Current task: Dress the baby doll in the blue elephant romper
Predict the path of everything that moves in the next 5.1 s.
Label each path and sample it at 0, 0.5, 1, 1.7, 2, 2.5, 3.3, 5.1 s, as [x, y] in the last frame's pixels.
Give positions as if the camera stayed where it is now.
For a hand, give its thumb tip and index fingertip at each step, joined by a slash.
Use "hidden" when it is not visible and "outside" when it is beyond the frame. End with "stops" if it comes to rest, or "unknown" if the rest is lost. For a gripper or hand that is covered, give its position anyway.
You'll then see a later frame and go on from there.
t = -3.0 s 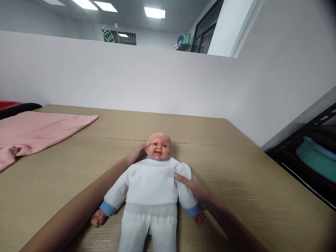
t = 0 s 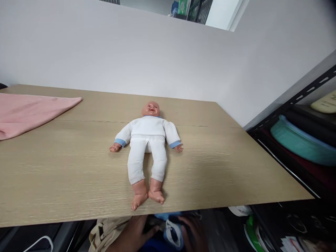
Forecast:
blue elephant romper: [171, 230] [177, 227] [164, 235] [132, 192] [141, 185] [143, 186] [146, 189] [140, 202]
left hand: [155, 228]/[157, 209] [157, 228]/[158, 213] outside/[146, 231] [135, 152]/[128, 145] [139, 165]/[141, 142] [142, 174]/[142, 155] [130, 163]/[141, 156] [128, 194]/[131, 181]
right hand: [182, 225]/[179, 218] [199, 218]/[195, 217] [184, 235]/[186, 233] [160, 168]/[161, 165] [161, 153]/[160, 156] [160, 162]/[156, 145] [148, 186]/[141, 159] [147, 195]/[137, 182]

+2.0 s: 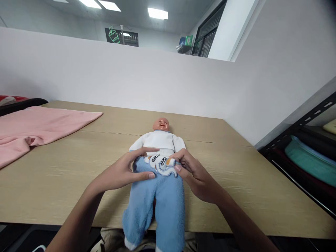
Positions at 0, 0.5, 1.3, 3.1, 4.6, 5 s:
blue elephant romper: [156, 193] [159, 194] [160, 199] [151, 215] [161, 191] [164, 197]
left hand: [155, 174]/[156, 154] [157, 184]/[156, 166] [148, 172]/[155, 167] [140, 205]/[142, 193] [153, 178]/[156, 159] [166, 177]/[167, 171]
right hand: [175, 165]/[174, 167] [174, 173]/[171, 157] [163, 195]/[154, 170] [157, 208]/[148, 193] [171, 173]/[172, 174] [180, 186]/[173, 181]

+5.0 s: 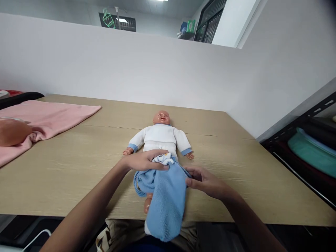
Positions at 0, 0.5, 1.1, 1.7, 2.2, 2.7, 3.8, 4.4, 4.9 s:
blue elephant romper: [165, 190] [167, 191] [168, 187] [173, 187] [176, 191] [171, 185] [164, 179] [164, 166] [162, 153]
left hand: [167, 171]/[169, 165] [165, 176]/[172, 167] [163, 182]/[167, 177] [171, 191]/[171, 180] [174, 193]/[173, 180] [170, 183]/[176, 171] [149, 176]/[145, 174] [155, 156]/[151, 157] [155, 137]/[150, 139]
right hand: [181, 180]/[175, 175] [178, 202]/[170, 191] [179, 205]/[172, 201] [183, 191]/[182, 182] [184, 194]/[182, 184] [178, 195]/[183, 180] [181, 157]/[180, 161] [174, 149]/[175, 150] [173, 141]/[172, 138]

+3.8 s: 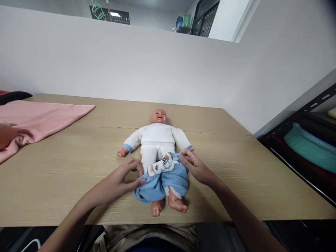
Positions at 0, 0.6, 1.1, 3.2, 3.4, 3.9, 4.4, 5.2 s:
blue elephant romper: [162, 181] [161, 167] [159, 153] [162, 156] [162, 157] [161, 153] [160, 151] [157, 150]
left hand: [145, 178]/[142, 176] [151, 156]/[148, 157] [152, 136]/[147, 139] [146, 133]/[148, 138] [146, 133]/[147, 140] [146, 128]/[147, 135] [142, 131]/[142, 135] [134, 133]/[137, 130]
right hand: [179, 157]/[179, 160] [172, 148]/[172, 149] [170, 140]/[169, 137] [178, 138]/[175, 139] [178, 139]/[176, 141] [172, 134]/[172, 137] [139, 127]/[135, 126] [148, 126]/[139, 126]

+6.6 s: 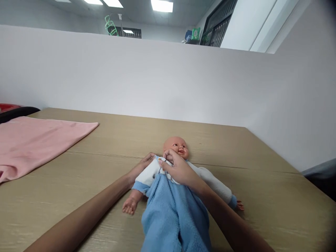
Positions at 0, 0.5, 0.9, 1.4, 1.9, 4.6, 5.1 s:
blue elephant romper: [174, 208] [175, 206] [175, 206] [176, 206] [178, 208] stops
left hand: [158, 156]/[158, 159] [155, 158]/[158, 163] [158, 173]/[159, 164] [156, 174]/[163, 168] [155, 173]/[157, 164] [186, 163]/[193, 160] [187, 164]/[192, 162]
right hand: [159, 160]/[164, 160] [164, 164]/[169, 168] [169, 162]/[171, 162] [168, 167]/[174, 170] [213, 184]/[209, 177] unknown

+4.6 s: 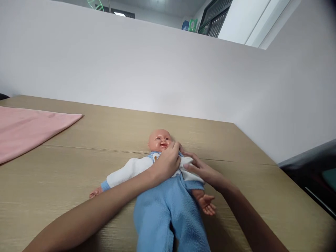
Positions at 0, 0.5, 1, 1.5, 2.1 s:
baby doll in white outfit: [165, 183] [165, 184] [165, 187] [165, 187] [169, 204]
left hand: [175, 157]/[181, 153] [176, 157]/[181, 156] [172, 162]/[171, 157] [139, 157]/[139, 155] outside/[201, 243]

